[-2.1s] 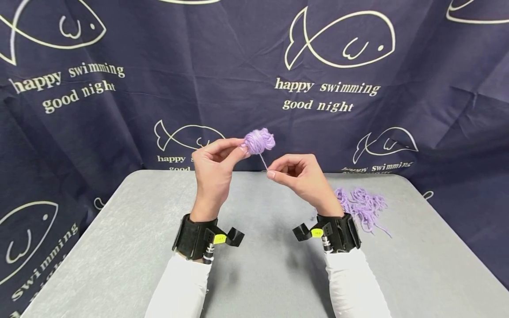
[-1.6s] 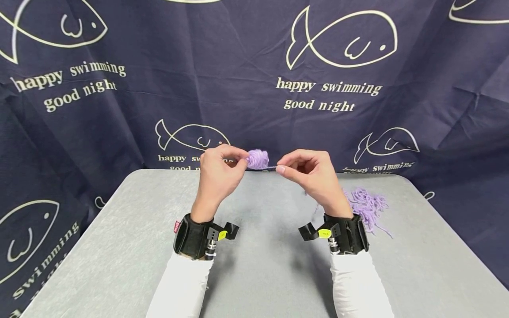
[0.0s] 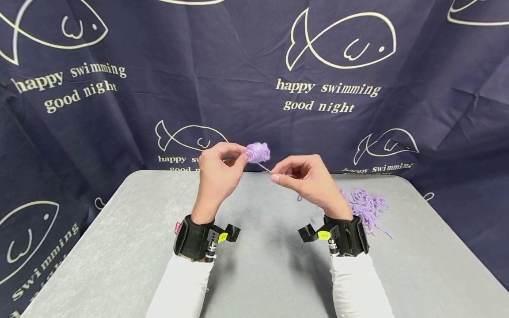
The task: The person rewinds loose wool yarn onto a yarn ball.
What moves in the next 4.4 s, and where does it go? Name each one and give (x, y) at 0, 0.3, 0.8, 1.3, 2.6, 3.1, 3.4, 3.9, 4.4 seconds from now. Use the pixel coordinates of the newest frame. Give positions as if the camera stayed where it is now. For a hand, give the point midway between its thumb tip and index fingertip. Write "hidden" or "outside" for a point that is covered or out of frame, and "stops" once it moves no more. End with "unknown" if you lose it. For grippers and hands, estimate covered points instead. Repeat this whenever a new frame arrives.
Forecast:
purple yarn ball: (258, 153) (266, 174) (282, 181) (270, 147) (272, 189) (256, 141) (251, 143) (268, 181) (278, 184)
loose purple yarn strand: (270, 171) (278, 169) (283, 166) (270, 166) (284, 160) (270, 165) (265, 169) (282, 165) (280, 165)
left hand: (244, 154) (254, 171) (266, 178) (253, 151) (257, 184) (236, 148) (237, 147) (255, 178) (260, 179)
right hand: (271, 176) (278, 168) (283, 162) (269, 171) (285, 156) (270, 170) (267, 175) (283, 161) (281, 160)

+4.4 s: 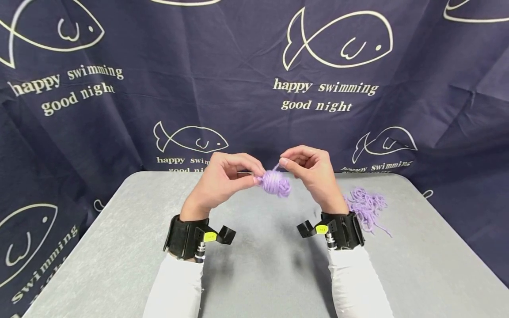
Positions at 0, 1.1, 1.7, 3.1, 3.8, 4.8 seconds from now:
purple yarn ball: (275, 184) (244, 143) (230, 145) (252, 144) (256, 158) (280, 172)
loose purple yarn strand: (278, 165) (263, 164) (267, 166) (272, 161) (271, 170) (310, 194)
left hand: (258, 179) (235, 144) (227, 144) (245, 148) (252, 162) (271, 176)
right hand: (279, 160) (262, 168) (271, 170) (273, 166) (273, 170) (280, 162)

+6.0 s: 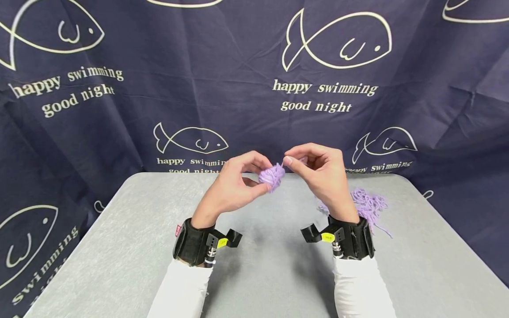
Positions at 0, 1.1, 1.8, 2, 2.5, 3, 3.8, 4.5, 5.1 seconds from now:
purple yarn ball: (271, 177) (252, 147) (265, 166) (274, 181) (277, 175) (255, 149) (276, 183) (266, 154) (258, 157)
loose purple yarn strand: (282, 164) (262, 170) (275, 166) (282, 168) (312, 201) (264, 170) (284, 167) (309, 204) (271, 171)
left hand: (268, 178) (247, 148) (262, 169) (270, 184) (268, 180) (248, 156) (275, 185) (257, 161) (256, 158)
right hand: (284, 159) (262, 177) (274, 167) (281, 161) (279, 162) (264, 176) (284, 159) (270, 172) (273, 172)

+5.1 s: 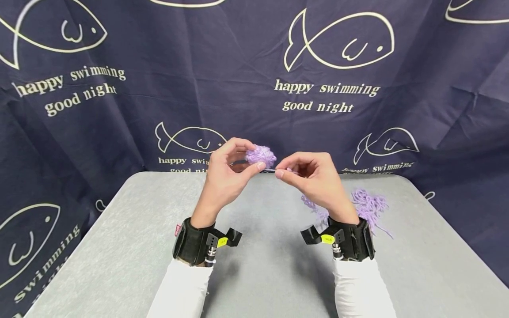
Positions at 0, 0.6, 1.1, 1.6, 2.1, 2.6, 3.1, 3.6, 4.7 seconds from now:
purple yarn ball: (260, 157) (286, 187) (267, 154) (257, 151) (278, 182) (281, 177) (254, 147) (264, 164) (275, 165)
loose purple yarn strand: (273, 170) (290, 167) (302, 200) (265, 171) (289, 165) (307, 193) (265, 170) (280, 168) (307, 200)
left hand: (258, 158) (279, 190) (257, 163) (251, 150) (275, 182) (274, 180) (253, 149) (264, 165) (270, 168)
right hand: (275, 172) (288, 158) (271, 172) (266, 177) (290, 157) (282, 160) (265, 177) (280, 164) (279, 161)

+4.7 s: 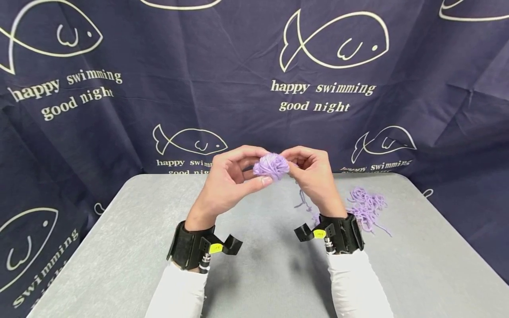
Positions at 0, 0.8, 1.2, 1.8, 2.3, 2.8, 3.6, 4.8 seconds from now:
purple yarn ball: (271, 166) (262, 164) (278, 187) (263, 158) (250, 150) (274, 183) (261, 154) (279, 186)
loose purple yarn strand: (304, 201) (277, 170) (286, 167) (300, 201) (261, 171) (285, 165) (303, 207) (286, 165)
left hand: (266, 169) (261, 164) (277, 189) (257, 160) (249, 151) (274, 186) (254, 158) (275, 187)
right hand: (276, 161) (278, 166) (286, 158) (271, 169) (263, 176) (285, 157) (266, 172) (286, 155)

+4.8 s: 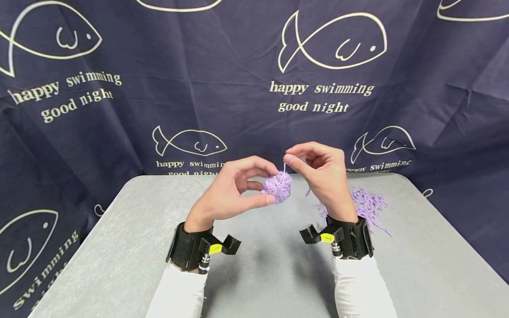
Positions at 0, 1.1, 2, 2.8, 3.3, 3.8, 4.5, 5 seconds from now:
purple yarn ball: (278, 186) (246, 148) (276, 184) (248, 151) (277, 186) (273, 168) (259, 167) (275, 179)
loose purple yarn strand: (285, 166) (252, 174) (282, 164) (257, 172) (280, 168) (308, 205) (305, 215) (276, 161)
left hand: (273, 188) (242, 147) (268, 184) (246, 150) (274, 184) (264, 168) (259, 166) (268, 177)
right hand: (284, 156) (253, 180) (282, 155) (258, 179) (279, 158) (273, 162) (266, 168) (276, 158)

